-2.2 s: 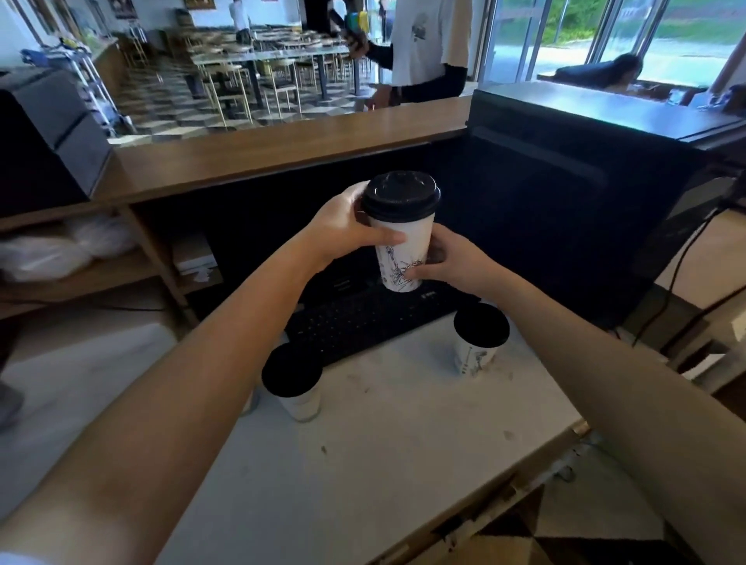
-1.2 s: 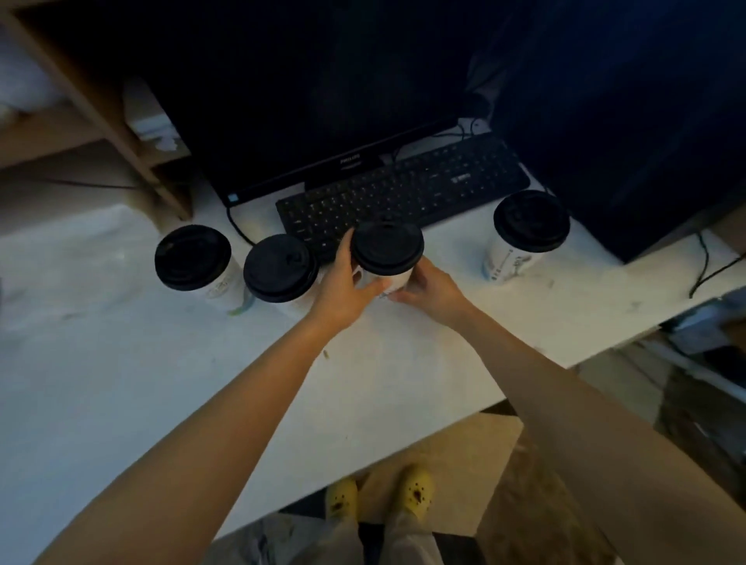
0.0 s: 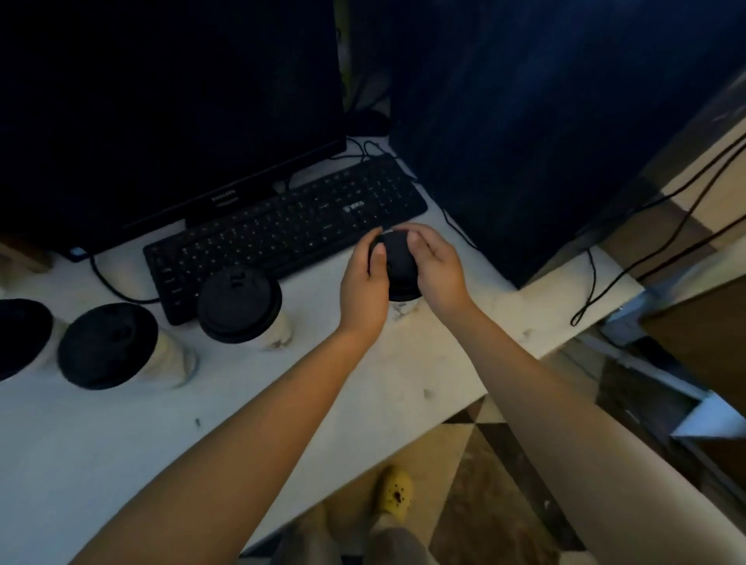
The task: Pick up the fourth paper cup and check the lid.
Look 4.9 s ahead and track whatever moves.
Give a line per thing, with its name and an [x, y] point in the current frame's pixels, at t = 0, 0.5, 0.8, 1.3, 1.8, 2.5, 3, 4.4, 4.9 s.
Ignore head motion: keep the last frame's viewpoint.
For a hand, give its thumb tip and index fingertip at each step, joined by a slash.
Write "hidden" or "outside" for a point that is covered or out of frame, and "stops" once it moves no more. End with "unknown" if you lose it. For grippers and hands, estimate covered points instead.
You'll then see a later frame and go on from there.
white paper cup with black lid: [399, 273] [385, 283] [383, 291] [390, 285] [384, 294] [389, 316] [397, 292] [358, 147] outside
left hand: [376, 245]/[380, 227] [365, 213]/[382, 220] [381, 202]/[387, 216] [369, 248]/[378, 236] [374, 239]/[380, 231] [417, 265]/[410, 253] [408, 255]/[376, 235] [386, 27]/[313, 42] outside
right hand: [412, 235]/[393, 233] [407, 270]/[413, 251] [393, 286]/[416, 276] [408, 245]/[391, 249] [415, 270]/[402, 264] [382, 352]/[384, 290] [365, 330]/[399, 290] [360, 212]/[386, 127] outside

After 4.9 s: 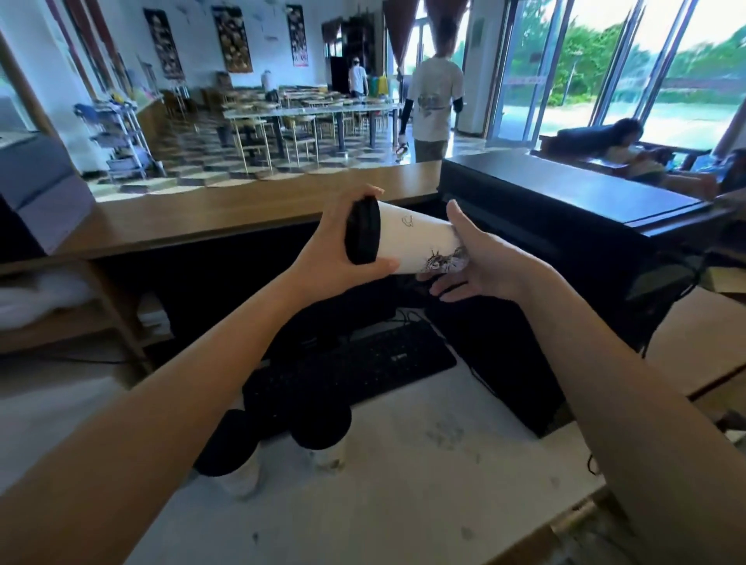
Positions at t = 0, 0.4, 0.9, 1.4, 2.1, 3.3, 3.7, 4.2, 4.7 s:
white paper cup with black lid: [406, 239] [396, 232] [398, 245] [379, 232] [303, 289] [364, 267] [373, 283] [329, 292] [242, 293]
left hand: [398, 261]/[379, 193] [351, 199]/[376, 224] [383, 246]/[374, 188] [366, 228]/[378, 230] [315, 299]/[302, 268] [364, 299]/[356, 262] [371, 316]/[362, 284] [329, 272]/[339, 279] [253, 300]/[244, 269]
right hand: [444, 204]/[423, 260] [424, 236]/[432, 214] [422, 226]/[410, 262] [386, 251]/[417, 243] [335, 430]/[348, 371] [344, 261]/[372, 229] [350, 279]/[379, 246] [346, 383]/[369, 335] [300, 468]/[313, 405]

